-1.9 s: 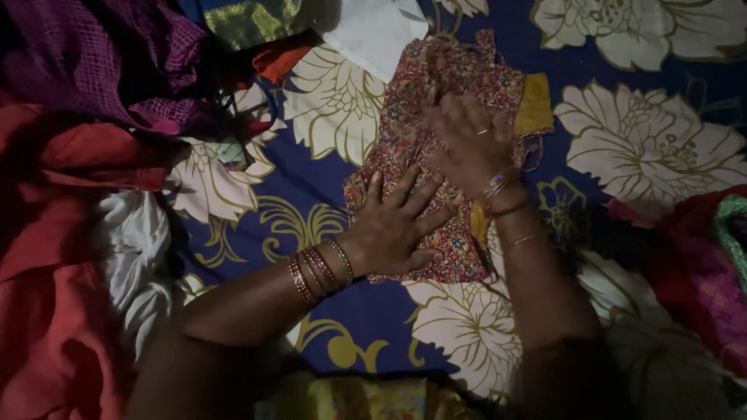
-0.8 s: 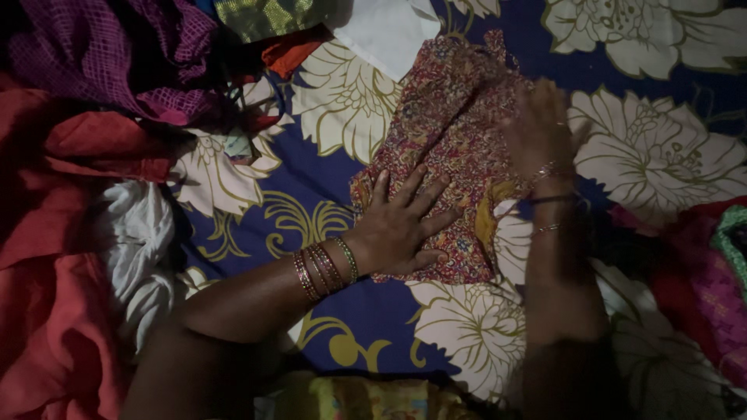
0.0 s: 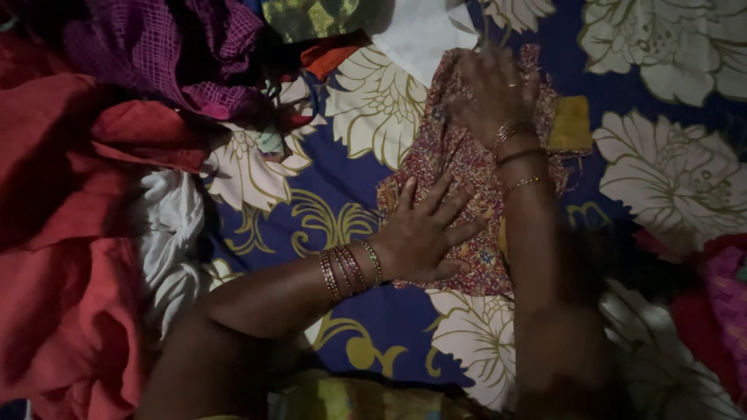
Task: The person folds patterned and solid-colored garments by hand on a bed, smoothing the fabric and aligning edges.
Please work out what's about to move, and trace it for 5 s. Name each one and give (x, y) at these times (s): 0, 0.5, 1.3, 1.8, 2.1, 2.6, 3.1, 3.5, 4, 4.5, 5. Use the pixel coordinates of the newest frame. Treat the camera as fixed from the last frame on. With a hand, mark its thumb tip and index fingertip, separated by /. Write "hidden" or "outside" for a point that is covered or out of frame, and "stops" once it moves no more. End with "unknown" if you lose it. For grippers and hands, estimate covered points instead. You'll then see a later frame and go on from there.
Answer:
maroon floral blouse with mustard trim: (473, 169) (473, 169) (473, 169) (473, 169) (473, 169) (476, 161) (547, 119) (569, 143) (615, 138) (705, 43) (467, 165)
left hand: (462, 268)/(485, 219) (461, 268)/(479, 221) (460, 268)/(483, 220) (471, 287)/(484, 223) (458, 295)/(478, 244) (475, 257)/(485, 228) (545, 138)/(544, 137) (545, 178)/(569, 130) unknown
right hand: (451, 97)/(471, 49) (525, 86)/(581, 51) (453, 153)/(479, 97) (503, 130)/(555, 95) (510, 126)/(563, 94) (566, 106)/(594, 79) (514, 219)/(604, 92) (596, 183)/(651, 98) outside (587, 194)/(569, 163) (472, 245)/(472, 222)

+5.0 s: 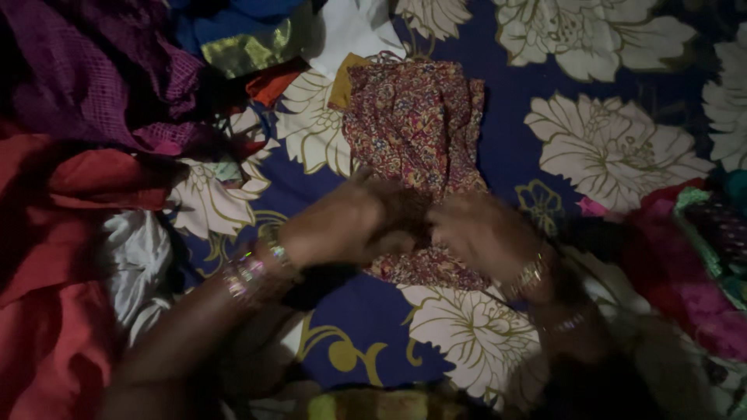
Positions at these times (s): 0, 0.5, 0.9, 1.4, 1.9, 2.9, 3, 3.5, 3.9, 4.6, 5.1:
left hand: (402, 253)/(417, 217) (461, 204)/(447, 143) (457, 224)/(462, 169) (453, 225)/(456, 173) (449, 227)/(451, 177) (391, 152)/(386, 84) (379, 113)/(357, 63) (464, 147)/(465, 113) (451, 105)/(454, 66) (488, 152)/(493, 124) (484, 109)/(487, 61)
right hand: (438, 243)/(434, 222) (419, 198)/(431, 149) (485, 164)/(515, 132) (439, 158)/(445, 123) (403, 182)/(416, 131) (404, 185)/(427, 134) (404, 184)/(426, 132) (399, 188)/(422, 142) (401, 187)/(422, 134) (410, 193)/(430, 145) (407, 187)/(429, 146)

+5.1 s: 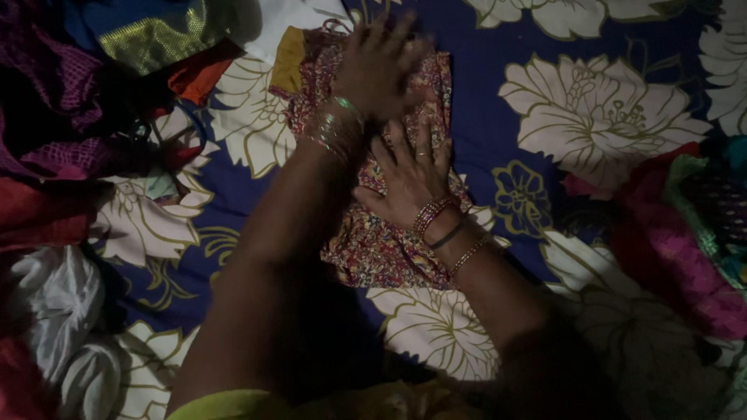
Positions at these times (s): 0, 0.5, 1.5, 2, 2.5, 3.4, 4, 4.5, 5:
maroon floral blouse with mustard trim: (381, 160) (381, 160) (381, 160) (381, 160) (381, 160) (381, 160) (372, 177) (370, 174) (363, 154)
left hand: (434, 94)/(432, 35) (325, 31)/outside (305, 81)/(280, 25) (366, 164)/(359, 113) (348, 136)/(325, 82) (393, 326)/(410, 243) (369, 306)/(368, 251) (361, 285)/(360, 252) (321, 248)/(325, 233)
right hand: (359, 194)/(380, 142) (353, 195)/(373, 131) (353, 199)/(369, 136) (354, 202)/(369, 135) (356, 201)/(368, 136) (376, 195)/(369, 136) (425, 207)/(430, 135) (431, 202)/(431, 127) (440, 197)/(415, 136)

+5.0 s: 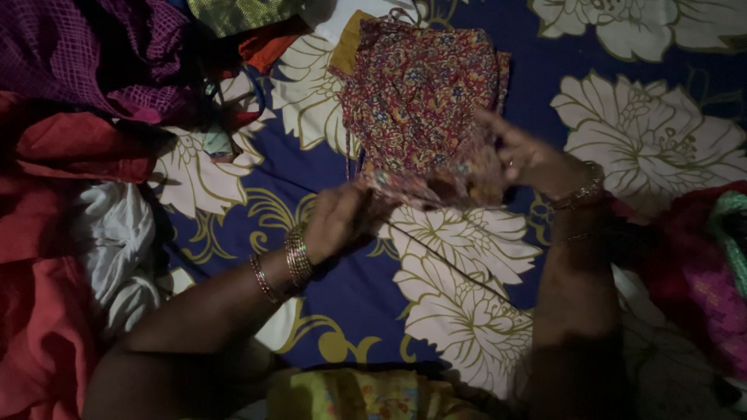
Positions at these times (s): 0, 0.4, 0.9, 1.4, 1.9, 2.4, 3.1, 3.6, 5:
maroon floral blouse with mustard trim: (423, 123) (416, 116) (421, 127) (425, 135) (426, 134) (439, 125) stops
left hand: (371, 203)/(377, 190) (364, 202)/(367, 223) (389, 245)/(372, 247) (402, 254)/(382, 255) (402, 252)/(385, 259) (401, 225)/(395, 211) (420, 218)/(419, 138) (418, 216)/(417, 131) (420, 218)/(418, 131)
right hand: (494, 179)/(483, 113) (445, 165)/(456, 94) (476, 129)/(485, 123) (466, 143)/(475, 138) (436, 154)/(432, 112) (437, 146)/(439, 98) (485, 117)/(500, 73) (432, 147)/(453, 89) (447, 138)/(454, 121)

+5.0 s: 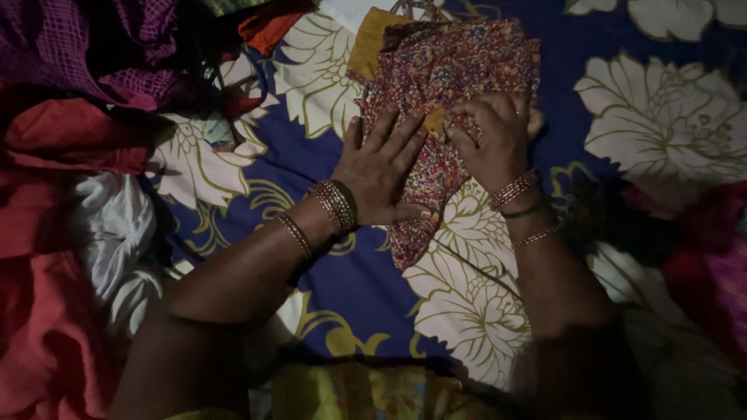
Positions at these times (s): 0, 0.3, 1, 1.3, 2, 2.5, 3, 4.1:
left hand: (423, 216)/(421, 127) (423, 217)/(422, 127) (423, 218)/(425, 126) (423, 219)/(424, 127) (424, 217)/(424, 125) (422, 216)/(424, 126) (423, 211)/(423, 123) outside
right hand: (451, 134)/(458, 116) (464, 121)/(469, 118) (473, 106)/(480, 107) (443, 138)/(442, 134) (459, 120)/(463, 109) (468, 114)/(470, 115) (463, 115)/(472, 99) (460, 159)/(478, 114)

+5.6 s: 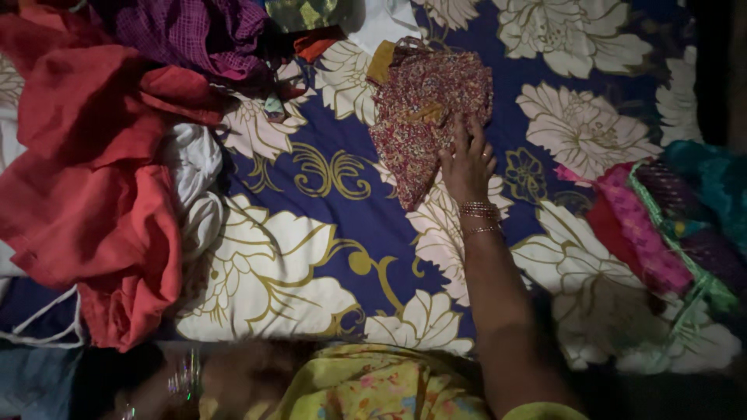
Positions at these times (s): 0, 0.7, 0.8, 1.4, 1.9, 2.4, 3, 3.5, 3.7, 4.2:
maroon floral blouse with mustard trim: (428, 115) (425, 110) (429, 111) (428, 116) (439, 111) (426, 144) (425, 140) (451, 140) (438, 137) (584, 112)
left hand: (288, 400)/(310, 379) (432, 178)/(427, 145) (429, 180)/(421, 155) (408, 179)/(409, 173) (428, 111)/(447, 82) (435, 334)/(473, 290) (403, 353)/(429, 183) (449, 123)/(429, 61) (402, 81)/(386, 51) (368, 60)/(387, 66)
right hand: (442, 154)/(460, 116) (454, 148)/(446, 140) (450, 152)/(432, 141) (439, 160)/(420, 132) (433, 154)/(443, 131) (439, 153)/(453, 124) (452, 159)/(452, 125) (426, 189)/(434, 157) (435, 174)/(438, 146) (573, 125)/(573, 124)

